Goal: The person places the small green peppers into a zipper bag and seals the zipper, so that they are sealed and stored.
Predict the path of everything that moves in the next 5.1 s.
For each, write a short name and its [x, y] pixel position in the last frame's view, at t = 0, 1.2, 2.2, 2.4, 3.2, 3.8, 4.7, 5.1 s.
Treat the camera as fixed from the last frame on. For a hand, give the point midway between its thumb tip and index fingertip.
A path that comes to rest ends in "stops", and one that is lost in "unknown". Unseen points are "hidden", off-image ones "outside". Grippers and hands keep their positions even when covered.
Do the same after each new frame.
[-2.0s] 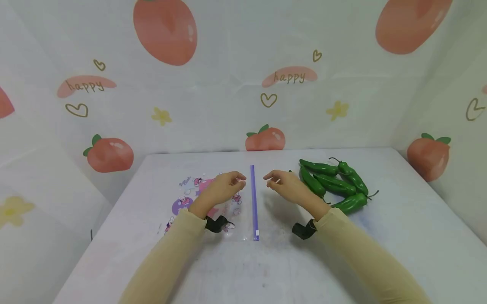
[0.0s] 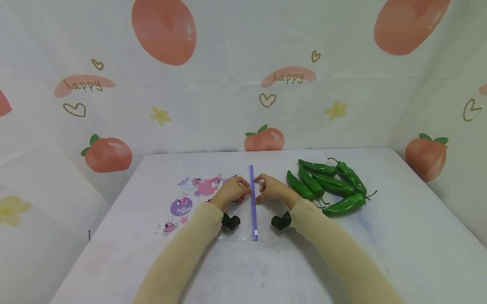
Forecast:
left hand: [248, 190] [250, 193] [246, 183] [245, 181] [242, 185] [239, 180] [237, 171] [235, 170]

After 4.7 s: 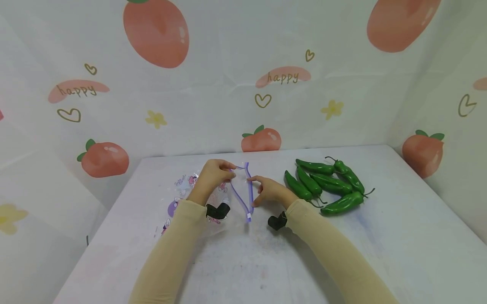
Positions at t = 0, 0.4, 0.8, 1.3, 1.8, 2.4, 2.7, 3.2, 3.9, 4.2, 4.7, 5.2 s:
left hand: [233, 173] [232, 171] [237, 176] [239, 179] [242, 180] [241, 180] stops
right hand: [247, 193] [247, 193] [247, 193] [247, 193] [245, 191] [260, 176] [272, 170] [286, 164] [294, 168] [294, 171] [293, 177] [294, 183]

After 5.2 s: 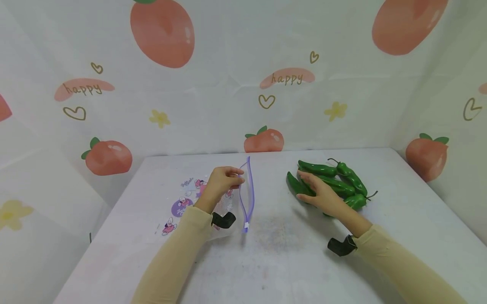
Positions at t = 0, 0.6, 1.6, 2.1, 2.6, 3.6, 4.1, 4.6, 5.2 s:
green pepper: [299, 187] [299, 187] [293, 191] [290, 191] [288, 192] [285, 193] [285, 187] [285, 181] [284, 178]
right hand: [296, 184] [296, 188] [292, 194] [292, 195] [290, 197] [289, 196] [289, 191] [290, 186] [289, 184]

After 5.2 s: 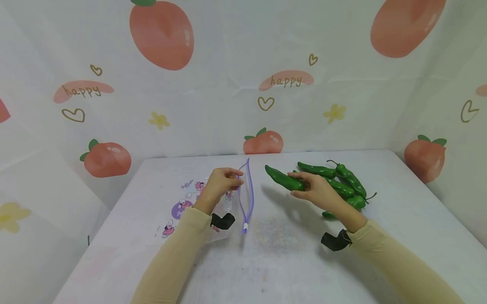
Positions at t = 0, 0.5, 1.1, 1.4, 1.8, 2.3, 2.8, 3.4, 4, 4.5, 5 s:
green pepper: [284, 180] [281, 181] [274, 187] [271, 190] [268, 193] [266, 197] [263, 199] [261, 203] [258, 206] [256, 208] [253, 210]
right hand: [288, 185] [285, 187] [279, 192] [275, 195] [272, 198] [271, 202] [269, 204] [268, 207] [267, 208] [265, 210] [262, 211]

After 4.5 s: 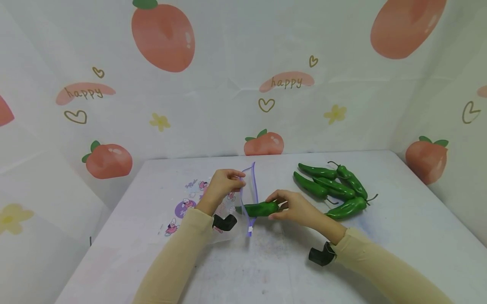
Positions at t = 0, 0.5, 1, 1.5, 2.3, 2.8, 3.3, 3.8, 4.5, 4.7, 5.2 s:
green pepper: [256, 209] [253, 211] [250, 210] [247, 210] [244, 210] [241, 210] [239, 210] stops
right hand: [266, 212] [263, 212] [261, 211] [260, 212] [261, 210] [259, 211] [256, 212] [254, 214] [254, 216] [254, 215] [255, 208]

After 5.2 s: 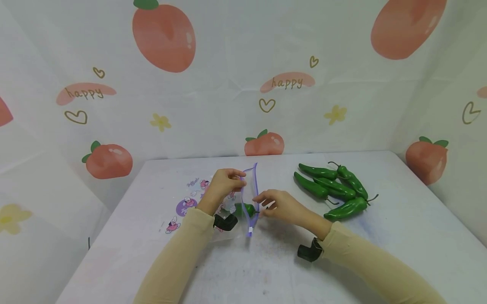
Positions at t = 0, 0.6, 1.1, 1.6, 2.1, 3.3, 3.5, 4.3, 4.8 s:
right hand: [255, 208] [258, 202] [267, 193] [284, 179] [302, 168] [326, 182] [328, 185] [338, 196] [339, 202]

